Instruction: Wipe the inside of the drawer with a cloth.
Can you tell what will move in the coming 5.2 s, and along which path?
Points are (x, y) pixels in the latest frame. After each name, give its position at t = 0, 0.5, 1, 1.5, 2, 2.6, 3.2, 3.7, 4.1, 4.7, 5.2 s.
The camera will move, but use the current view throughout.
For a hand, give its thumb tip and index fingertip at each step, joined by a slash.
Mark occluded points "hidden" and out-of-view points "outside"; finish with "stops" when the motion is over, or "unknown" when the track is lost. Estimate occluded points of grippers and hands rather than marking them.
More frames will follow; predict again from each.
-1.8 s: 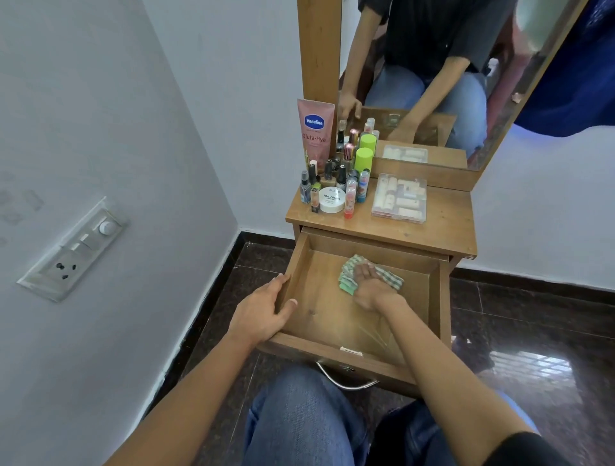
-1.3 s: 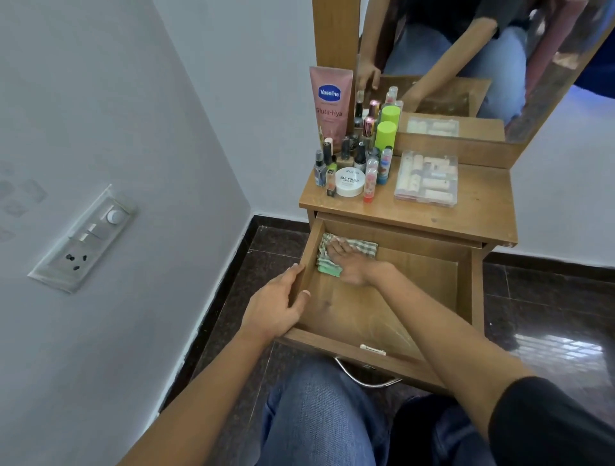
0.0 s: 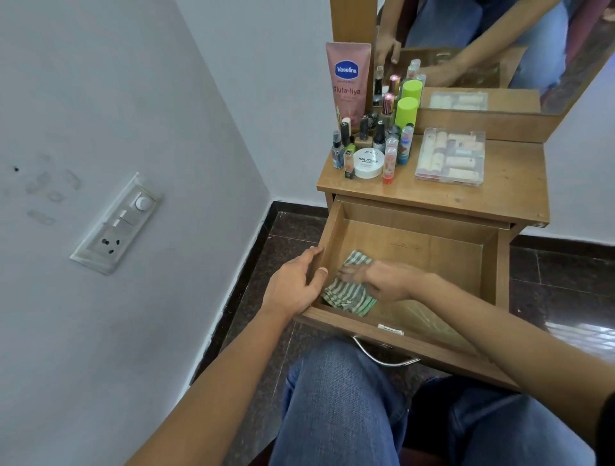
green and white checkered cloth: (351, 283) (346, 279) (348, 281) (371, 289) (348, 280) (365, 242) (364, 240) (365, 236) (369, 238) (425, 252) (365, 234)
right hand: (372, 279)/(336, 275) (355, 300)/(323, 294) (363, 300)/(324, 297) (401, 302)/(350, 307) (366, 290)/(323, 290) (378, 256)/(342, 235) (362, 255)/(341, 230) (357, 249)/(347, 217) (358, 253)/(351, 221) (426, 278)/(415, 238) (360, 255)/(349, 221)

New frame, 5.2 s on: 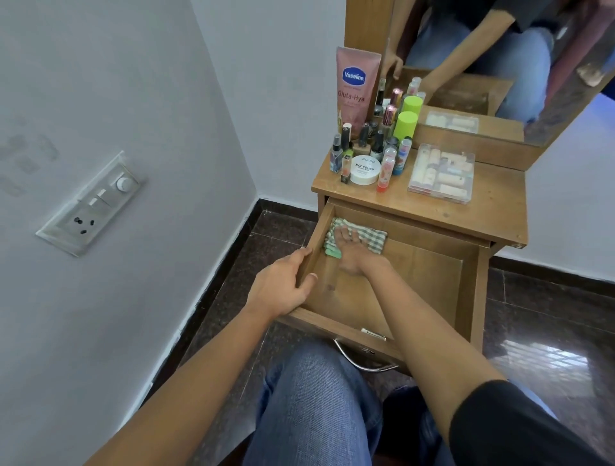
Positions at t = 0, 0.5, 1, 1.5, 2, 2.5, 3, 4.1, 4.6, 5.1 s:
green and white checkered cloth: (354, 239) (343, 269) (338, 282) (351, 242) (351, 245) (335, 292) (338, 283) (345, 264) (353, 285) (414, 281)
right hand: (346, 260)/(339, 225) (339, 295)/(324, 257) (337, 294)/(318, 266) (349, 258)/(337, 231) (354, 261)/(335, 236) (334, 303)/(313, 289) (337, 294)/(316, 270) (342, 284)/(327, 254) (367, 295)/(332, 273) (428, 302)/(394, 267)

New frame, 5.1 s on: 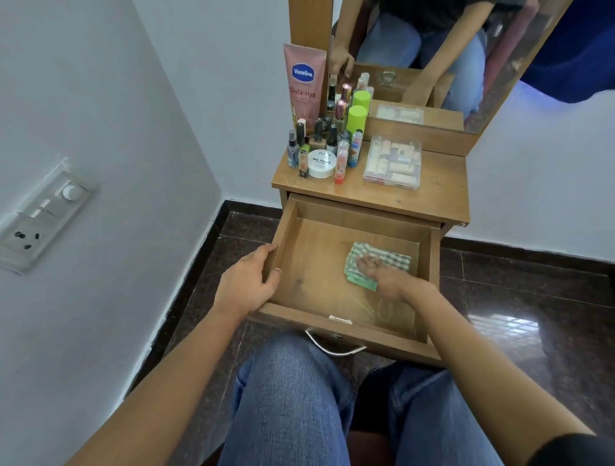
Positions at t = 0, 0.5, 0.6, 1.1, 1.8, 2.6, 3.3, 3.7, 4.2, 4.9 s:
green and white checkered cloth: (376, 266) (311, 253) (312, 249) (359, 243) (385, 249) (318, 233) (308, 272) (355, 243) (366, 272) (367, 253)
left hand: (277, 265)/(273, 238) (278, 266)/(273, 239) (277, 265)/(273, 239) (275, 266)/(273, 240) (277, 267)/(272, 240) (279, 267)/(274, 241) (278, 269)/(274, 242) (277, 268)/(273, 241) (286, 264)/(288, 242) (387, 264)/(368, 239)
right hand: (389, 284)/(357, 254) (313, 271)/(294, 241) (311, 269)/(296, 236) (365, 257)/(344, 231) (378, 264)/(371, 237) (315, 254)/(301, 224) (314, 291)/(287, 264) (363, 261)/(342, 230) (380, 286)/(359, 252) (442, 253)/(431, 260)

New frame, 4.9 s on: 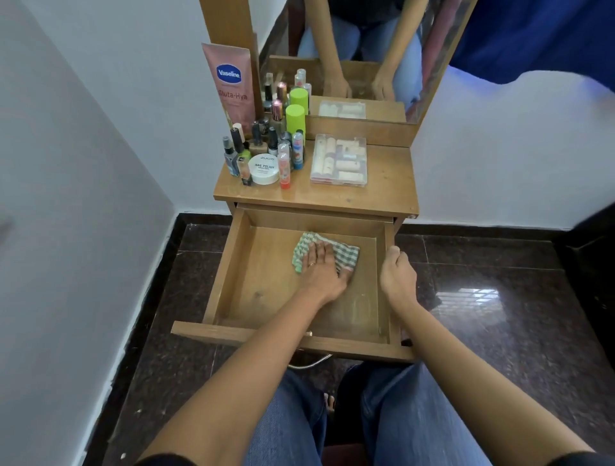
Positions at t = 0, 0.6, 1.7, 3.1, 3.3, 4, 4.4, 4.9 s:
green and white checkered cloth: (326, 256) (348, 253) (354, 255) (355, 257) (354, 257) (350, 283) (354, 269) (348, 294)
left hand: (346, 265)/(325, 241) (367, 263)/(357, 238) (371, 264)/(364, 236) (374, 262)/(370, 233) (374, 263)/(371, 234) (351, 295)/(371, 272) (360, 279)/(371, 252) (351, 307)/(374, 284)

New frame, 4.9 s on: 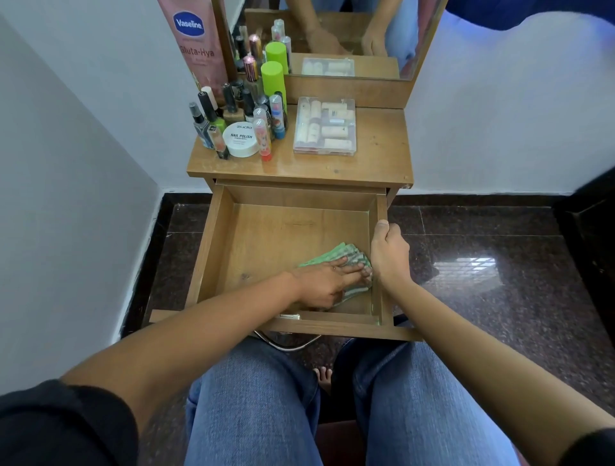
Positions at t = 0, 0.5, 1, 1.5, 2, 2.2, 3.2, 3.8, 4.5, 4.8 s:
green and white checkered cloth: (339, 272) (344, 285) (340, 286) (341, 285) (272, 281) (278, 281) (342, 283) (342, 286) (341, 278) (340, 287)
left hand: (343, 285)/(367, 260) (335, 296)/(372, 300) (341, 296)/(368, 291) (332, 298)/(367, 306) (266, 292)/(298, 299) (273, 292)/(304, 300) (337, 295)/(359, 298) (340, 286)/(368, 288) (328, 288)/(369, 286) (324, 292)/(367, 303)

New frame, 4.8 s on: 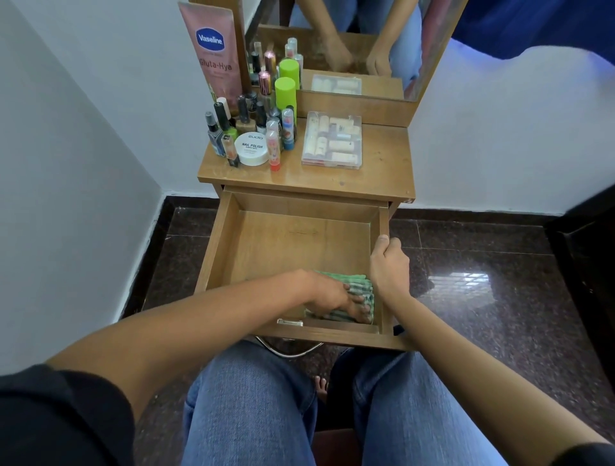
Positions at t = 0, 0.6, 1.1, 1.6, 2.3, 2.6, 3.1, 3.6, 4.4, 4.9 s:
green and white checkered cloth: (341, 296) (262, 288) (316, 292) (343, 295) (339, 262) (342, 297) (317, 295) (259, 288) (345, 293) (343, 292)
left hand: (325, 300)/(366, 313) (242, 292)/(284, 308) (304, 304)/(336, 315) (335, 305)/(368, 318) (335, 279)/(370, 270) (326, 310)/(365, 316) (289, 307)/(336, 313) (224, 290)/(277, 304) (319, 301)/(365, 314) (322, 299)/(369, 304)

